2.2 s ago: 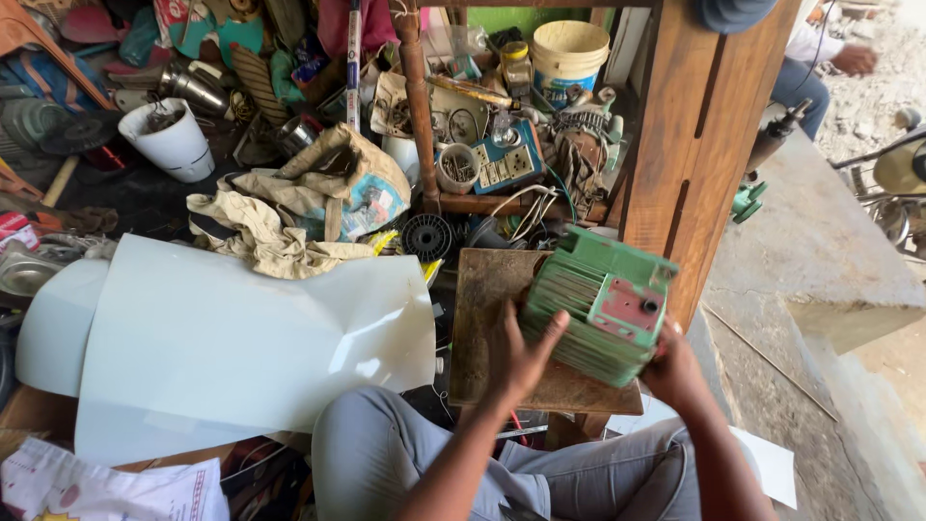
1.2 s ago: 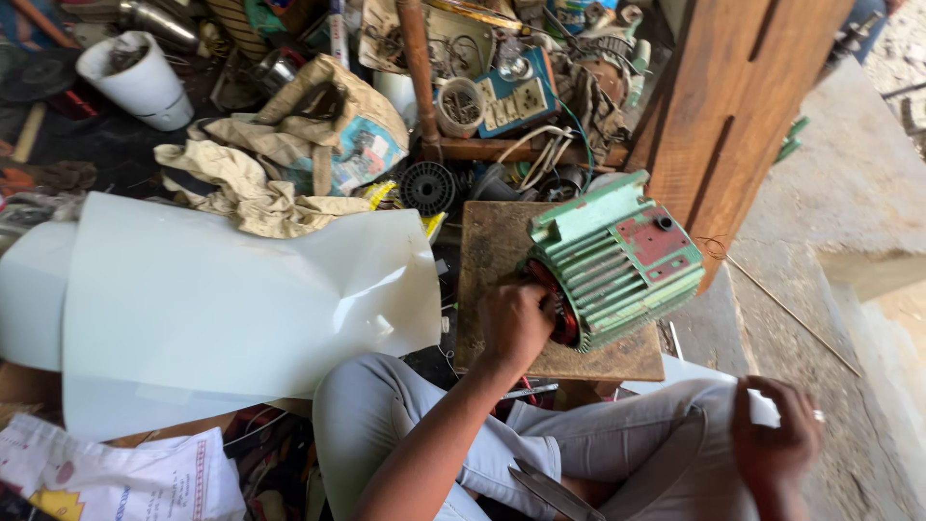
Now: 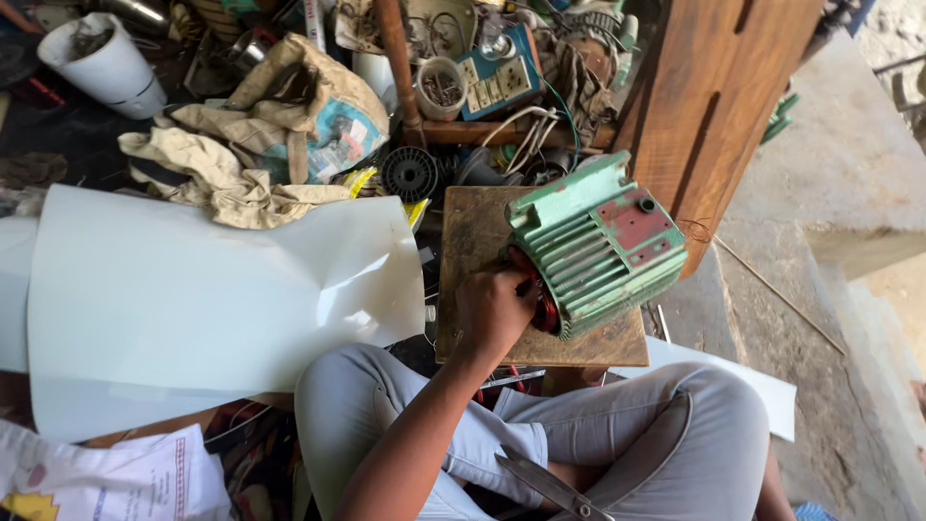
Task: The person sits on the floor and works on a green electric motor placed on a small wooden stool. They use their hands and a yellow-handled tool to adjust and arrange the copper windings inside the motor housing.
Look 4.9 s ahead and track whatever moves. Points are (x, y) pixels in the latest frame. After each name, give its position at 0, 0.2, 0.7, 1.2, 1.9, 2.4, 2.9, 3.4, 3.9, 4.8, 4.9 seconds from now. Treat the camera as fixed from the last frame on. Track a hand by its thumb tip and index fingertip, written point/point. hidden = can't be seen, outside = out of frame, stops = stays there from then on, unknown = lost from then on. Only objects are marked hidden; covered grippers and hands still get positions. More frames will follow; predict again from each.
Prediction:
yellow-handled tool: hidden hidden hidden hidden (652, 454) (593, 385) (582, 358) (597, 350) (605, 391) (571, 358) (578, 363)
left hand: (534, 284)/(524, 285) (529, 278)/(519, 280) (529, 287)/(522, 272) (542, 302)/(490, 220) (570, 321)/(544, 293) (558, 323)/(543, 296) (552, 326)/(548, 294) (555, 330)/(549, 296) (556, 329)/(542, 296) (553, 332)/(539, 318) (554, 335)/(536, 323)
right hand: (716, 404)/(716, 394) (725, 410)/(726, 396) (823, 410)/(810, 418) (587, 466)/(584, 473) (604, 394)/(605, 385) (574, 341)/(581, 319) (574, 317)/(572, 304) (583, 308)/(573, 294) (585, 353)/(575, 318) (557, 331)/(555, 301) (560, 335)/(555, 303)

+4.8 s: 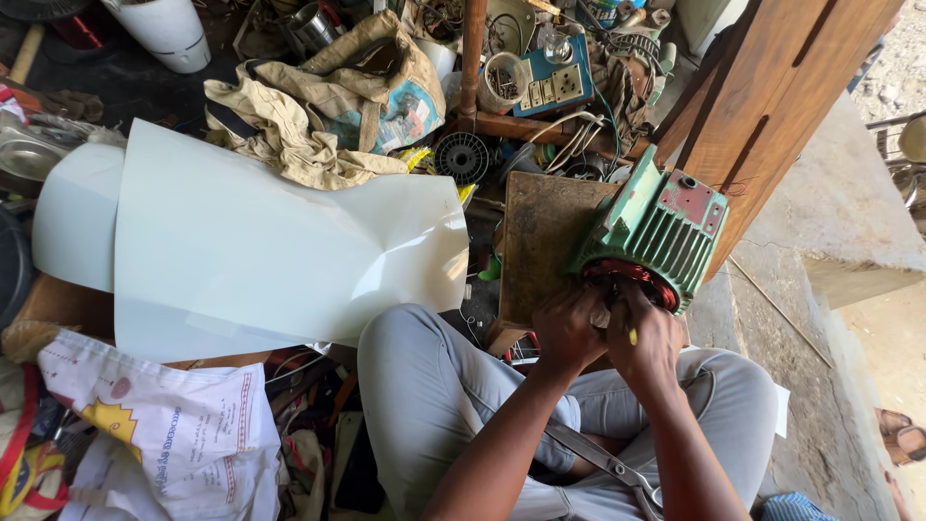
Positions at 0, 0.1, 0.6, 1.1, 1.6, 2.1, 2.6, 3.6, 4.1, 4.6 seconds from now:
yellow-handled tool: (631, 330) (638, 334) (644, 349) (640, 329) (647, 347) (656, 353) (647, 360) (686, 377) (666, 368) (662, 347)
left hand: (618, 306)/(606, 293) (620, 307)/(603, 296) (615, 306)/(603, 294) (611, 304)/(603, 289) (611, 301)/(601, 279) (615, 305)/(605, 278) (619, 308)/(607, 289) (632, 321)/(618, 314) (633, 320)/(620, 290) (629, 319)/(626, 294)
right hand: (622, 305)/(619, 280) (624, 308)/(619, 281) (633, 310)/(628, 297) (633, 295)/(628, 283) (629, 306)/(619, 285) (636, 317)/(626, 290) (635, 320)/(627, 289) (652, 335)/(633, 305) (654, 326)/(649, 303) (658, 304)/(640, 307)

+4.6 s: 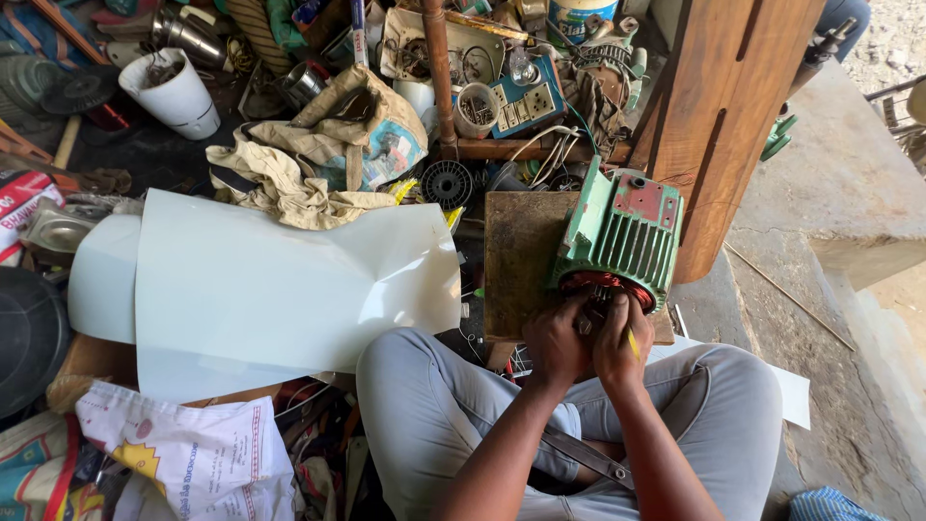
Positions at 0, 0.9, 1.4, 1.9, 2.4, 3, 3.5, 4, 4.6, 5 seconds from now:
yellow-handled tool: (631, 337) (615, 366) (622, 339) (620, 338) (614, 366) (640, 379) (613, 333) (626, 333) (630, 354) (649, 362)
left hand: (595, 314)/(590, 290) (595, 313)/(576, 315) (586, 311)/(575, 305) (588, 310)/(560, 296) (590, 289)/(534, 247) (590, 289)/(566, 255) (586, 294)/(556, 248) stops
right hand: (621, 297)/(609, 301) (595, 330)/(588, 297) (607, 298)/(596, 296) (603, 310)/(592, 294) (592, 344)/(586, 313) (629, 350)/(611, 322) (605, 299)/(598, 301) (612, 298)/(593, 299) (608, 321)/(593, 299) (622, 328)/(604, 305)

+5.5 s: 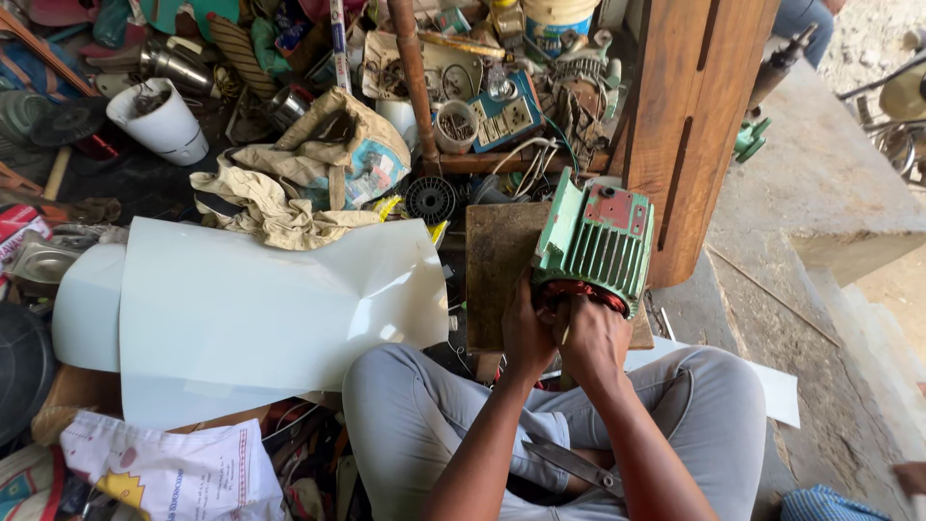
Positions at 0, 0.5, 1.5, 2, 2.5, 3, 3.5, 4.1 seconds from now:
yellow-handled tool: (566, 333) (569, 343) (611, 358) (615, 341) (612, 359) (636, 386) (584, 331) (582, 366)
left hand: (565, 299)/(533, 258) (575, 303)/(533, 257) (581, 311)/(529, 269) (576, 312)/(529, 265) (565, 289)/(528, 265) (570, 301)/(536, 269) stops
right hand: (560, 311)/(564, 298) (571, 329)/(572, 291) (596, 315)/(591, 301) (594, 300)/(576, 298) (584, 323)/(574, 299) (608, 341)/(601, 315) (572, 306)/(582, 309) (574, 344)/(573, 305)

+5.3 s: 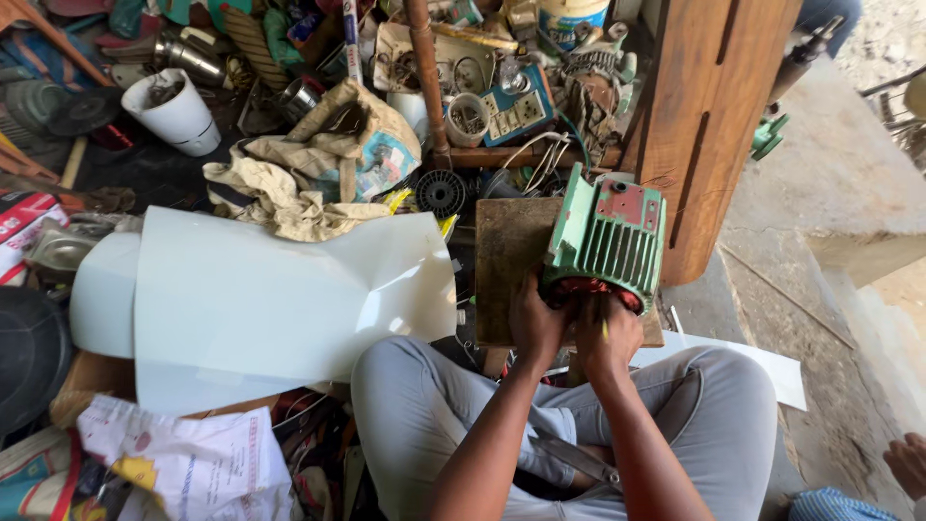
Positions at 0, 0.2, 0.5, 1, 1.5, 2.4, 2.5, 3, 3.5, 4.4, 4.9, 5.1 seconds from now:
yellow-handled tool: (603, 327) (585, 323) (588, 334) (600, 366) (614, 367) (605, 358) (604, 361) (611, 336) (631, 359) (612, 381) (615, 373) (587, 342)
right hand: (588, 300)/(593, 312) (576, 301)/(585, 302) (578, 313)/(581, 297) (586, 346)/(579, 306) (611, 345)/(601, 321) (588, 335)/(581, 306) (588, 345)/(581, 307) (595, 305)/(591, 307) (605, 317)/(593, 304) (593, 338)/(582, 308) (599, 331)/(595, 309) (577, 315)/(583, 302)

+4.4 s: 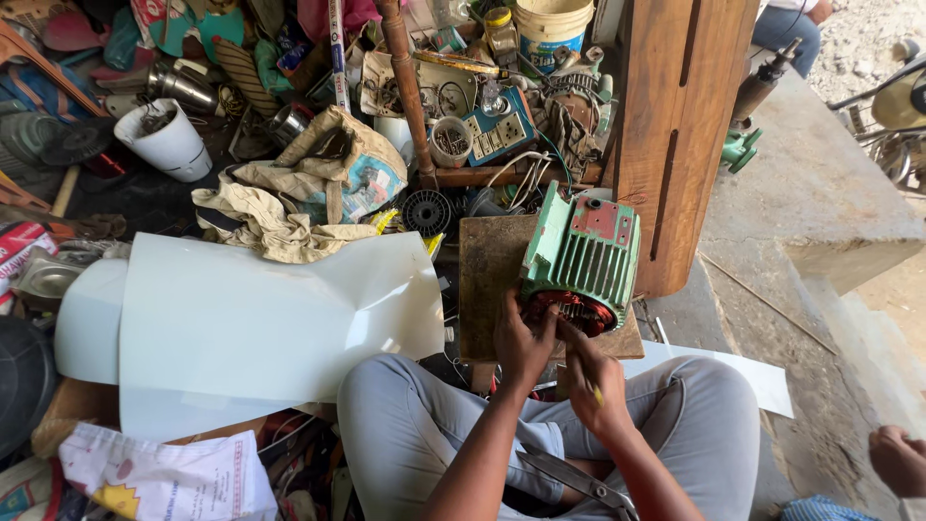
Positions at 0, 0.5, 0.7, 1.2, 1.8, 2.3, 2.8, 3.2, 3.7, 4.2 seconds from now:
yellow-handled tool: (595, 389) (597, 381) (570, 351) (571, 362) (575, 408) (592, 354) (600, 358) (597, 377) (563, 344) (567, 362)
left hand: (555, 305)/(523, 286) (557, 309)/(529, 291) (553, 308)/(529, 287) (553, 311)/(526, 285) (558, 308)/(528, 282) (552, 307)/(523, 288) (556, 310)/(528, 290) (550, 313)/(525, 290) (538, 315)/(523, 281) (546, 310)/(525, 282)
right hand: (575, 347)/(564, 318) (580, 341)/(576, 319) (559, 325)/(564, 312) (559, 342)/(555, 311) (566, 372)/(560, 331) (575, 318)/(568, 317) (578, 324)/(569, 309) (575, 349)/(560, 321) (552, 325)/(561, 315) (556, 342)/(550, 315)

